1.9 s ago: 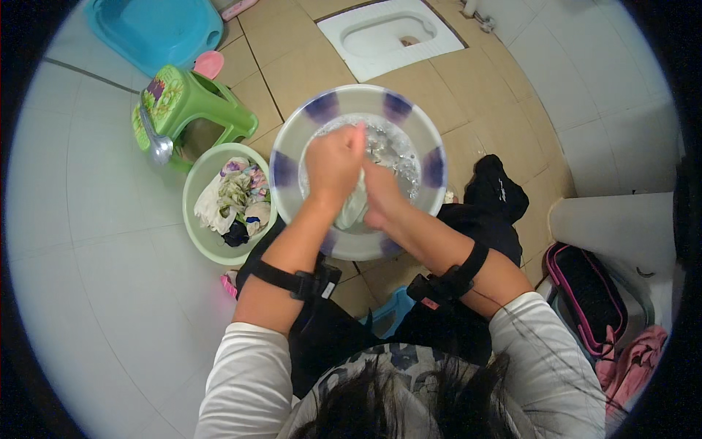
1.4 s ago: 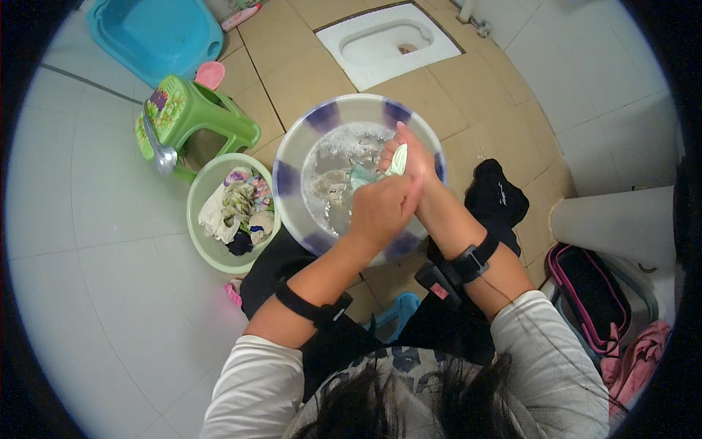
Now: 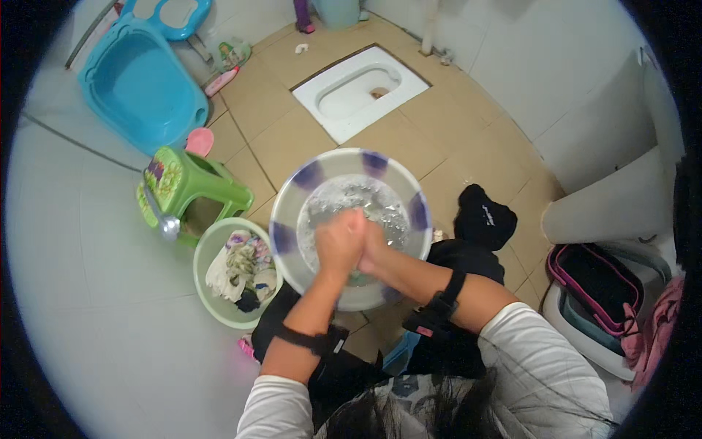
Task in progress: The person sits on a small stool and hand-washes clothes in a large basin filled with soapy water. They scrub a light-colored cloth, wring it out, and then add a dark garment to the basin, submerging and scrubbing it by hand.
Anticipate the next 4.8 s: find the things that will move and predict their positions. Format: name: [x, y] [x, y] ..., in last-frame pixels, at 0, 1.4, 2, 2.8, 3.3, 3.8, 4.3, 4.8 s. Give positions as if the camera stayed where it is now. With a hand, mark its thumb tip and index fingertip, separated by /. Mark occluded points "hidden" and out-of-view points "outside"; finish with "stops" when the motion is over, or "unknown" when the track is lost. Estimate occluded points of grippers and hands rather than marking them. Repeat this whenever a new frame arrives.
light green underwear: [356, 274] [321, 239] [340, 228] [336, 238] [328, 234] [335, 243] [328, 234] [338, 236]
left hand: [360, 214]/[355, 225] [291, 194]/[299, 211] [335, 230]/[339, 228] [314, 219]/[322, 213] [309, 214]/[309, 216] [308, 214]/[309, 220] [300, 209]/[305, 215] [312, 213]/[317, 218]
right hand: [348, 218]/[339, 224] [325, 201]/[317, 217] [333, 195]/[332, 212] [325, 216]/[329, 219] [331, 222]/[329, 224] [328, 231]/[331, 232] [338, 220]/[336, 224] [345, 224]/[341, 226]

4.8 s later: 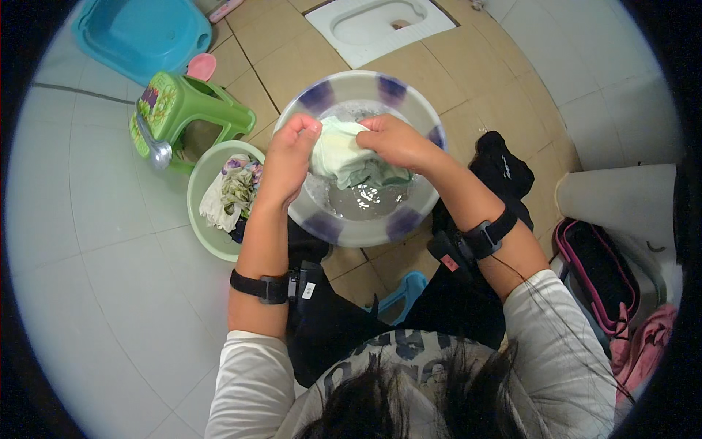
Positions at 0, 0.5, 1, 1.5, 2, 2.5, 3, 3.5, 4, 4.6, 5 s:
light green underwear: [347, 156] [352, 173] [359, 170] [382, 183] [360, 205] [393, 185] [404, 199] [369, 204] [407, 181] [369, 217] [389, 178]
left hand: [319, 126]/[325, 133] [332, 150]/[319, 141] [358, 193]/[349, 179] [408, 184]/[399, 188] [351, 205]/[340, 208] [397, 186]/[392, 186] [406, 202]/[403, 197] [355, 187]/[345, 186] [413, 186]/[409, 182] [357, 210]/[350, 207] [388, 180]/[379, 177]
right hand: [357, 143]/[351, 147] [391, 131]/[389, 135] [376, 134]/[375, 137] [399, 171]/[392, 177] [386, 190]/[387, 194] [392, 189]/[388, 192] [405, 188]/[398, 195] [372, 196]/[375, 193] [402, 179]/[392, 186] [377, 197]/[378, 203] [387, 185]/[382, 189]

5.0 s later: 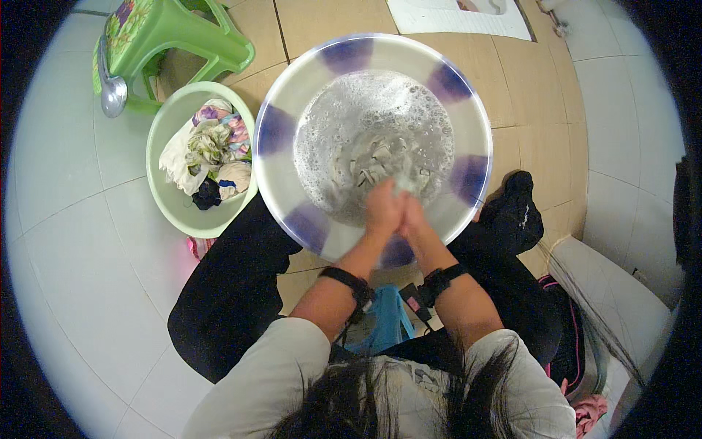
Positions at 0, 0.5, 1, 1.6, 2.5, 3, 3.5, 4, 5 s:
light green underwear: [404, 184] [406, 182] [398, 190] [423, 221] [379, 203] [348, 215] [333, 194] [371, 203] [454, 181]
left hand: [404, 192]/[393, 182] [401, 175]/[393, 162] [382, 161]/[389, 158] [420, 213]/[402, 135] [318, 162]/[316, 152] [351, 197]/[361, 164] [145, 150]/[168, 70] [231, 159]/[244, 132] [404, 246]/[406, 202]
right hand: [397, 191]/[387, 189] [403, 178]/[387, 176] [416, 157]/[396, 154] [453, 195]/[434, 141] [461, 152]/[451, 119] [372, 239]/[398, 132] [429, 145]/[409, 127] [529, 154]/[480, 126] [567, 181]/[509, 105]

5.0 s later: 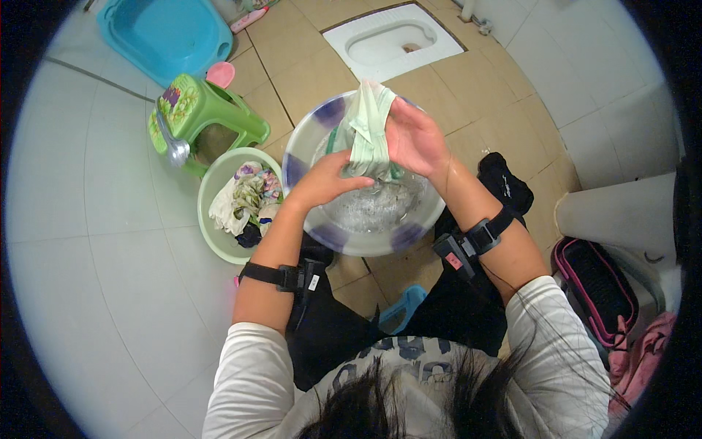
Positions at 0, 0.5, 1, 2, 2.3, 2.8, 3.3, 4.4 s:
light green underwear: [367, 130] [356, 141] [347, 125] [341, 154] [370, 154] [363, 122] [360, 162] [369, 159]
left hand: [367, 178]/[365, 161] [330, 136]/[338, 123] [295, 124]/[311, 124] [307, 149]/[306, 132] [349, 194]/[348, 159] [378, 179]/[367, 159] [325, 128]/[349, 124] [345, 155]/[351, 143]
right hand: [400, 97]/[366, 89] [405, 90]/[371, 90] [421, 82]/[385, 80] [376, 128]/[363, 123] [395, 107]/[380, 105] [395, 93]/[366, 94] [373, 121]/[349, 138] [389, 114]/[367, 124]

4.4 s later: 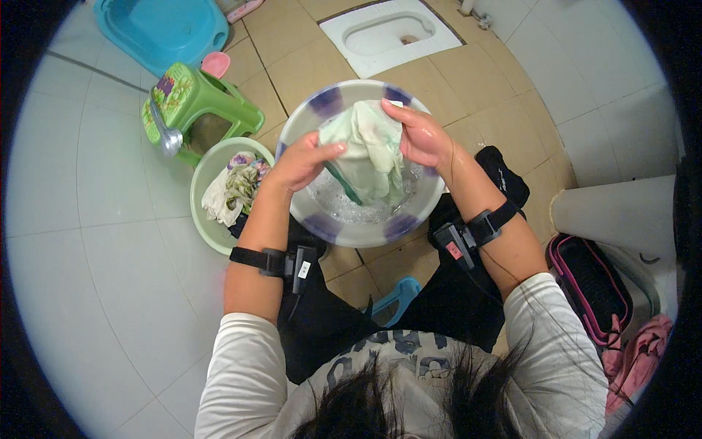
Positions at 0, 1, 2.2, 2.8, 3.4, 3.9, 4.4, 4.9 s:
light green underwear: [365, 148] [345, 149] [352, 139] [370, 134] [387, 146] [393, 147] [348, 163] [336, 209]
pink and white washing powder bag: hidden hidden hidden [235, 301] [255, 283] [261, 284] [198, 325] [259, 300]
left hand: [340, 144]/[346, 132] [293, 117]/[297, 117] [328, 119]/[333, 120] [172, 234]/[178, 227] [265, 278]/[254, 287] [250, 285]/[252, 292] [174, 343]/[177, 345] [234, 315]/[235, 300]
right hand: [386, 102]/[364, 112] [373, 122]/[351, 130] [379, 107]/[352, 116] [394, 99]/[368, 104] [418, 101]/[397, 104] [423, 104]/[405, 107] [378, 127]/[358, 133] [338, 180]/[324, 189]

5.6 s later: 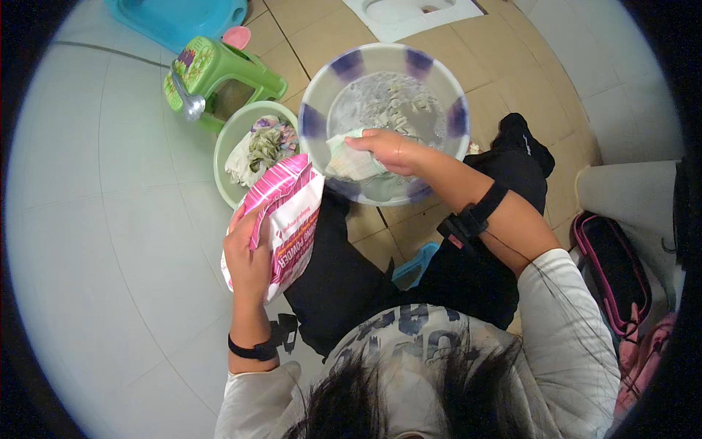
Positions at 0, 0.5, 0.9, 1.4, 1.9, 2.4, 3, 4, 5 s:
light green underwear: [355, 159] [360, 155] [349, 162] [365, 152] [353, 150] [354, 156] [357, 127] [377, 108] [347, 85]
pink and white washing powder bag: [281, 225] [283, 222] [276, 223] [281, 221] [283, 217] [287, 211] [244, 242] hidden hidden
left hand: [265, 220]/[267, 203] [269, 224]/[274, 197] [266, 220]/[265, 195] [275, 216]/[279, 193] [265, 212]/[264, 193] [291, 214]/[266, 173] [219, 245]/[221, 238] [340, 77]/[364, 84] [389, 88]/[377, 96]
right hand: [347, 138]/[340, 148] [356, 129]/[349, 141] [348, 134]/[339, 147] [360, 134]/[356, 146] [350, 129]/[344, 138] [350, 129]/[342, 141] [370, 88]/[345, 110] [399, 75]/[378, 78] [381, 86]/[366, 90]

